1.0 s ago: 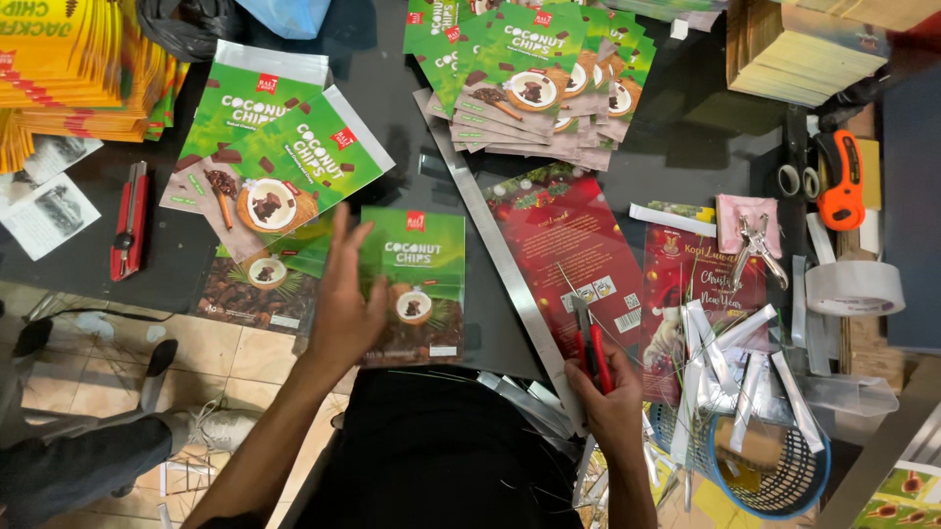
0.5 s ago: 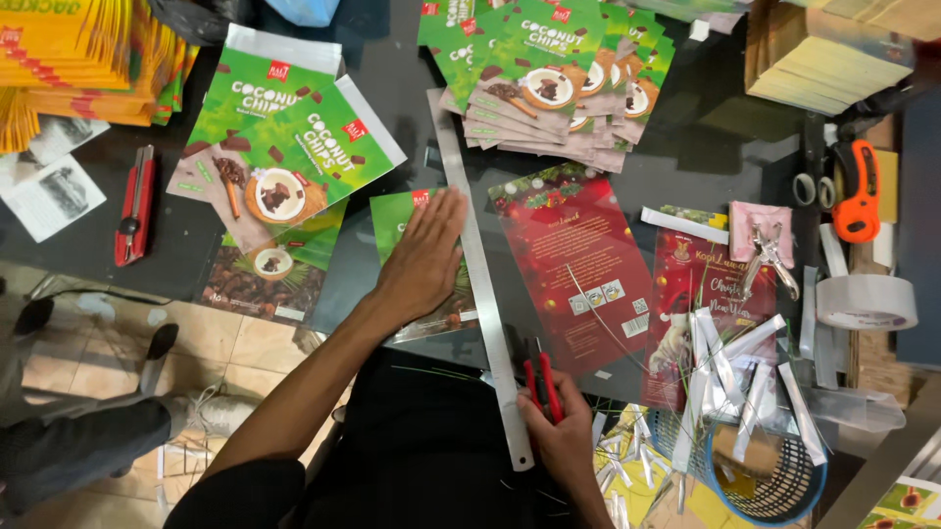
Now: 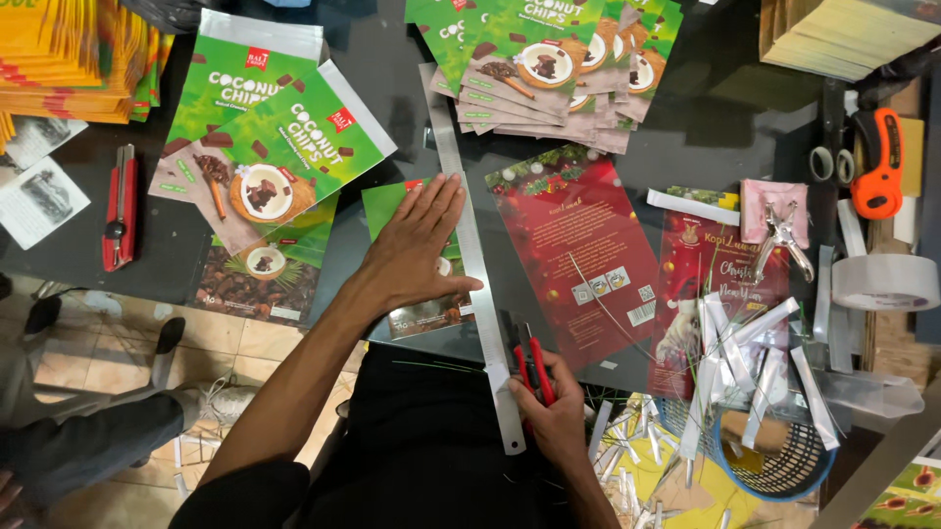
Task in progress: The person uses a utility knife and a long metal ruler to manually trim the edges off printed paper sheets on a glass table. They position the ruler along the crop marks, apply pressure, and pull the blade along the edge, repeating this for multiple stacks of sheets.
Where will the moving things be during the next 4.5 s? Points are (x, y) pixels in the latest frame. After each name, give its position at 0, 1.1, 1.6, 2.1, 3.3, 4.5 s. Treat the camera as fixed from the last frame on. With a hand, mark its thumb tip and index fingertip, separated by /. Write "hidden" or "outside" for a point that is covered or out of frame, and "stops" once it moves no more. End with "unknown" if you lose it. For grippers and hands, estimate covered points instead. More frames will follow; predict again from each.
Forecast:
red utility knife: (534, 366) (483, 206) (516, 363) (565, 393) (540, 369) (539, 368)
small green coconut chips sheet: (419, 259) (418, 257) (418, 257) (418, 257) (403, 270) (402, 273)
left hand: (482, 288)/(464, 189) (490, 298)/(467, 192) (484, 296)/(466, 187) (476, 387)/(506, 388) (474, 278)/(481, 224) (492, 302)/(477, 219)
right hand: (511, 382)/(525, 355) (486, 227)/(483, 174) (517, 399)/(515, 344) (549, 409)/(559, 385) (515, 380)/(527, 358) (514, 383)/(530, 352)

